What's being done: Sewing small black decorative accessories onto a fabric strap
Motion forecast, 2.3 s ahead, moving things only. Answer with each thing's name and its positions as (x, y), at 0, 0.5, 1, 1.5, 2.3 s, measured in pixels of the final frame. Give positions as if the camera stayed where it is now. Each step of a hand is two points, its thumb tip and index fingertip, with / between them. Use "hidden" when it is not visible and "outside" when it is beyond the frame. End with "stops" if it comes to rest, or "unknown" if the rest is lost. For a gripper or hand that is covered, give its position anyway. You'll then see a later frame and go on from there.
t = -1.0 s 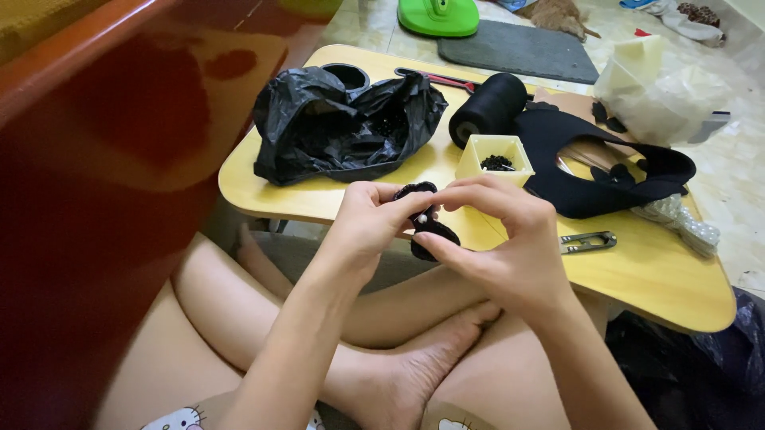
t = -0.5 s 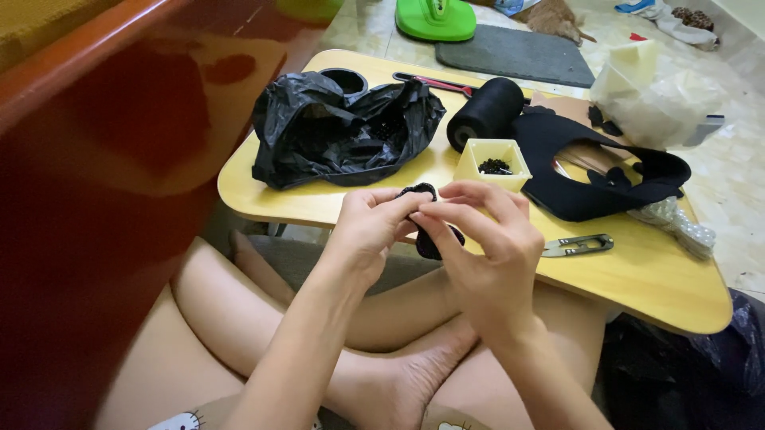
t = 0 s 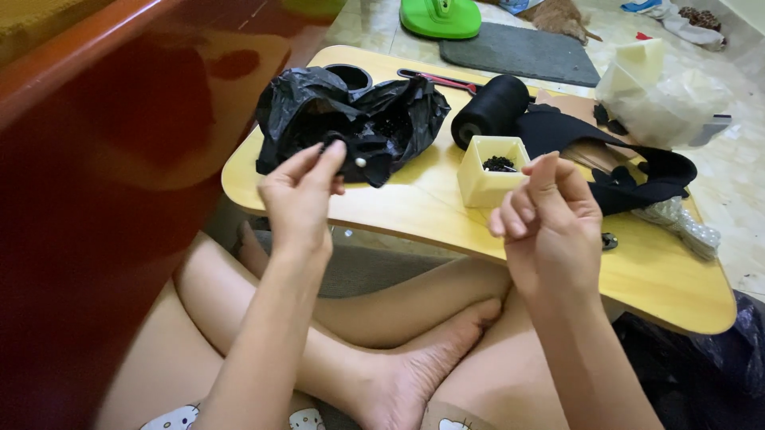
black fabric bow with white pearl: (359, 161) (311, 145) (472, 186) (467, 198) (427, 197)
left hand: (338, 152)/(333, 143) (287, 135)/(281, 145) (447, 181)/(443, 176) (449, 188)/(446, 175) (406, 188)/(407, 177)
right hand: (555, 161)/(533, 172) (460, 225)/(460, 233) (488, 171)/(485, 181) (480, 183)/(484, 191) (534, 158)/(507, 163)

